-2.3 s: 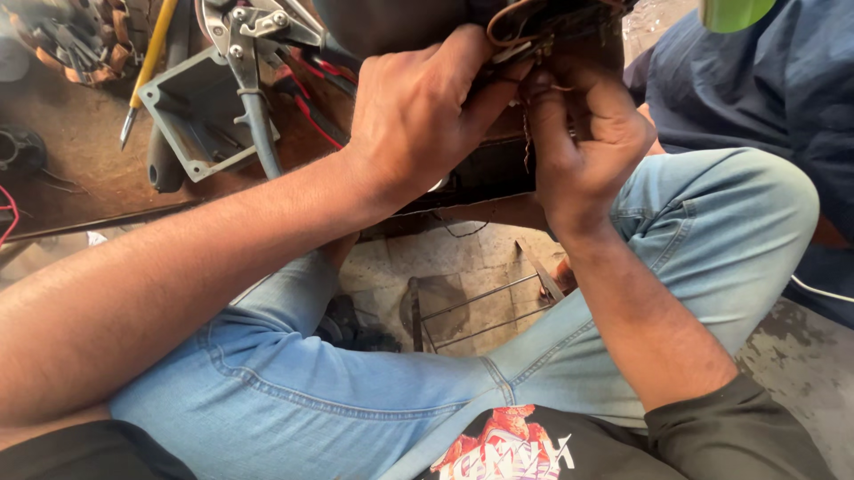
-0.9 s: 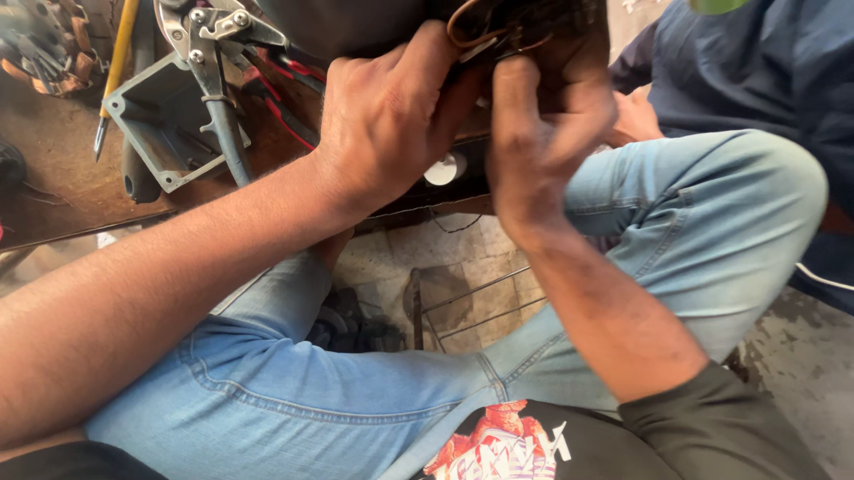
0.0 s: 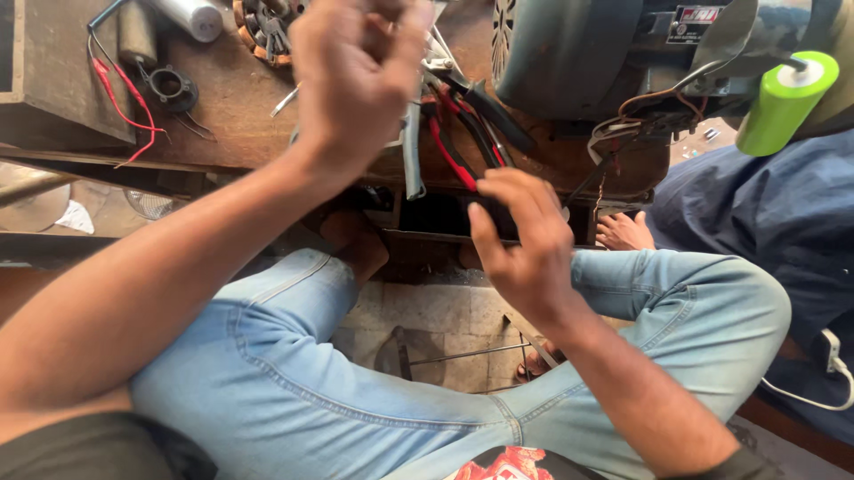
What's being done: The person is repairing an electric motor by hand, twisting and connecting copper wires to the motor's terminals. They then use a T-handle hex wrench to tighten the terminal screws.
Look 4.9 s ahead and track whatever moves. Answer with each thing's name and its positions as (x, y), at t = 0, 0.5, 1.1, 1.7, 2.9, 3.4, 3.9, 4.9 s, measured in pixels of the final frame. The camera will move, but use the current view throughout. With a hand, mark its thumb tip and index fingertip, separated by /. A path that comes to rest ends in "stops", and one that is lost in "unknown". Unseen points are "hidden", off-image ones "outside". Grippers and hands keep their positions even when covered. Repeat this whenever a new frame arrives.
red wire with twisted copper end: (603, 167) (603, 167) (639, 172) (659, 166) stops
black cable with stripped copper leads: (583, 184) (583, 184) (633, 155) (632, 162) (618, 170) (620, 166) (626, 165) (621, 179)
left hand: (423, 10)/(420, 29) (495, 184)/(496, 166) (609, 179)/(639, 135) (611, 160)/(642, 137) (616, 150)/(627, 133) (615, 147)/(622, 126) (631, 139)/(626, 127) (634, 147)/(628, 141)
right hand: (478, 212)/(489, 190) (626, 191)/(648, 175) (630, 168)/(636, 158) (639, 157)/(649, 149) (635, 151)/(641, 151) (650, 146)/(646, 148) (653, 146)/(648, 143) (663, 145)/(667, 145)

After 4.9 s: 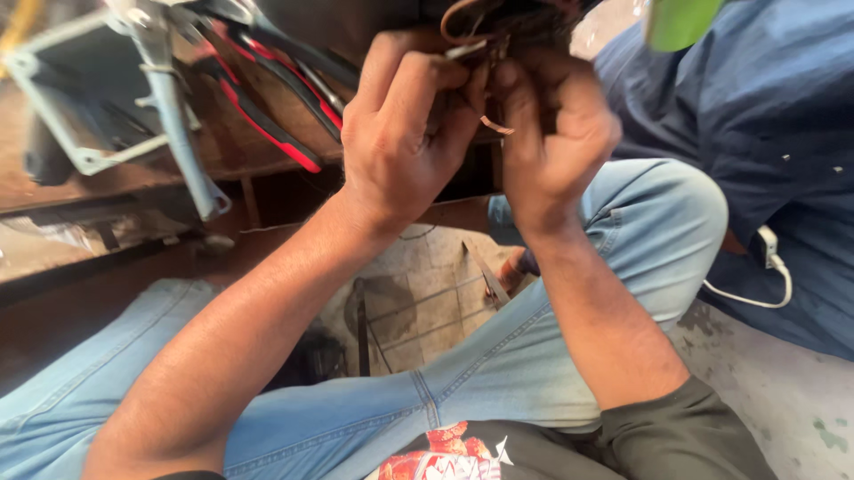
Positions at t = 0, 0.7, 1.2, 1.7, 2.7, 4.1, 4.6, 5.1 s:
red wire with twisted copper end: (477, 124) (477, 124) (477, 124) (477, 124) (493, 93) (491, 109) (495, 102) (494, 95)
black cable with stripped copper leads: (480, 116) (461, 120) stops
left hand: (476, 73)/(458, 70) (309, 289)/(309, 245) (285, 307)/(283, 247) (306, 295)/(308, 245) (308, 290)/(310, 238) (411, 144)/(424, 115) (432, 106)/(442, 97) (420, 99)/(445, 82)
right hand: (520, 61)/(527, 58) (506, 165)/(520, 148) (526, 100)/(527, 73) (480, 153)/(493, 153) (506, 116)/(521, 76) (514, 105)/(517, 97) (507, 108)/(510, 100) (502, 114)/(507, 101)

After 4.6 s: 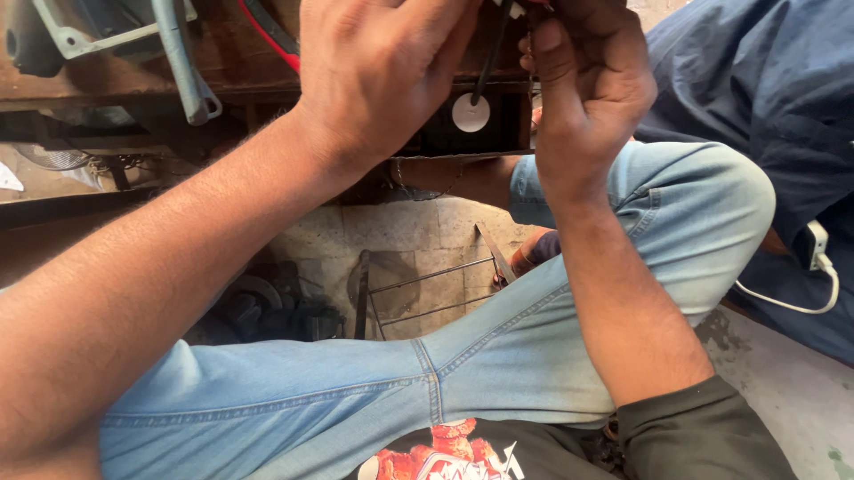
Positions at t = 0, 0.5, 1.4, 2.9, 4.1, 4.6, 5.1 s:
red wire with twisted copper end: (536, 7) (536, 1) outside outside outside (532, 21) (532, 21)
black cable with stripped copper leads: (495, 43) (498, 33) (498, 27) (524, 33) outside (514, 11) outside
left hand: (460, 6)/outside outside (476, 45)/outside (523, 34)/outside outside outside outside
right hand: (549, 27)/(554, 19) (542, 35)/(550, 23) (560, 33)/(569, 0) (593, 13)/outside outside outside outside

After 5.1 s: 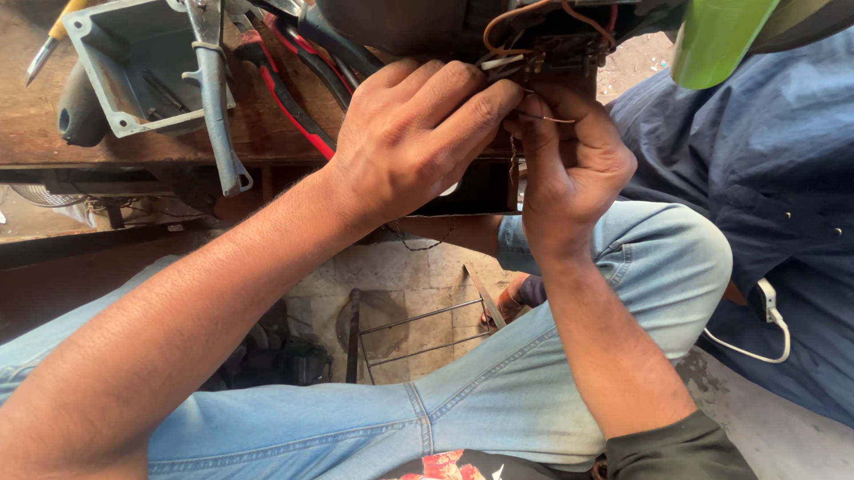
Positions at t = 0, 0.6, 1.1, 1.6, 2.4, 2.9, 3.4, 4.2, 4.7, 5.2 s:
red wire with twisted copper end: (514, 144) (514, 144) (526, 101) (526, 101) (526, 101) (528, 111) (531, 115) (530, 116) (516, 103) (511, 86)
black cable with stripped copper leads: (520, 115) (514, 116) (509, 117) (509, 115) (514, 112) (528, 127) (513, 118) (511, 116) (505, 112) (498, 104)
left hand: (489, 115)/(506, 86) (505, 143)/(517, 110) (501, 140)/(505, 126) (491, 130)/(503, 120) (504, 129)/(517, 110) (511, 136)/(522, 111) (520, 163)/(528, 139) (513, 162)/(522, 137) (497, 156)/(508, 129) (490, 142)/(489, 110)
right hand: (532, 101)/(532, 86) (558, 143)/(547, 134) (552, 131)/(557, 102) (551, 128)/(552, 105) (547, 106)/(551, 99) (546, 120)/(558, 118) (541, 141)/(557, 134) (542, 158)/(548, 142) (532, 133)/(525, 115) (501, 123)/(522, 104)

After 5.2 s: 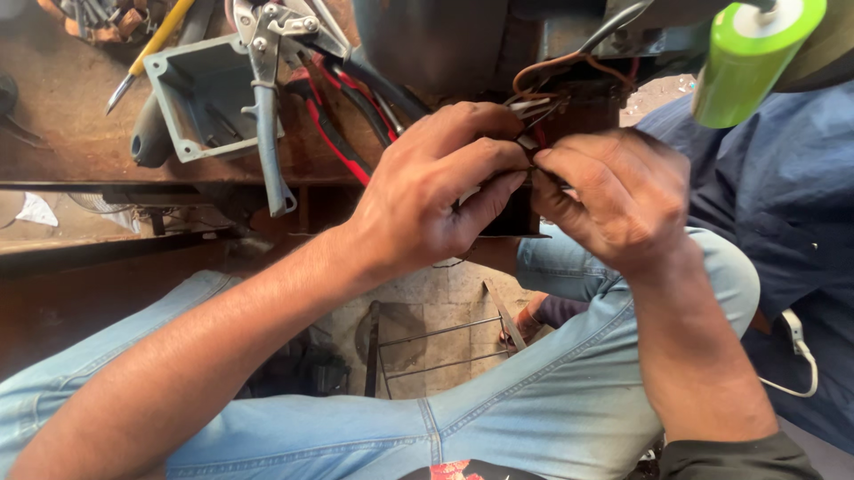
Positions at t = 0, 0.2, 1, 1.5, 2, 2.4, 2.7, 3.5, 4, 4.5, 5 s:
red wire with twisted copper end: (539, 137) (546, 133) (550, 130) (557, 131) (556, 143) (545, 146) (552, 158) (547, 159) (542, 156) (542, 135) (546, 136)
black cable with stripped copper leads: (526, 149) (530, 142) hidden hidden hidden hidden hidden (530, 166) (532, 161) (535, 148) (537, 136)
left hand: (517, 183)/(518, 156) (520, 174)/(525, 150) (542, 165)/(562, 134) (535, 163)/(562, 132) (528, 190)/(551, 153) (521, 188)/(545, 156) (533, 190)/(546, 167) (533, 201)/(534, 184) (540, 197)/(534, 184) (506, 172)/(515, 153) (532, 169)/(528, 143)
right hand: (528, 164)/(549, 150) (524, 155)/(560, 150) (557, 169)/(587, 136) (566, 155)/(578, 131) (571, 168)/(588, 162) (565, 167)/(557, 168) (565, 181)/(575, 176) (536, 202)/(559, 197) (575, 164)/(550, 170) (554, 158)/(541, 156) (543, 162)/(551, 145)

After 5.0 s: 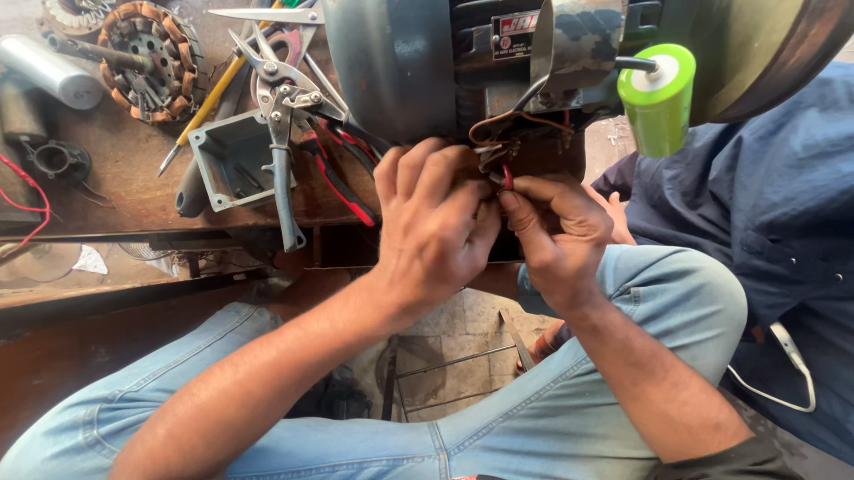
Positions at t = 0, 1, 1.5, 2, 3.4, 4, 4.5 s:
black cable with stripped copper leads: (494, 179) (490, 201) (488, 211) (490, 219) (486, 214) (473, 210) (494, 216)
left hand: (493, 206)/(486, 185) (476, 211)/(490, 208) (484, 200)/(483, 203) (499, 204)/(493, 213) (481, 227)/(483, 215) (481, 214)/(475, 202) (485, 207)/(481, 218)
right hand: (507, 199)/(513, 184) (508, 203)/(494, 202) (506, 204)/(503, 188) (510, 203)/(504, 191) (502, 196)/(485, 186) (508, 196)/(484, 189) (512, 205)/(497, 191)

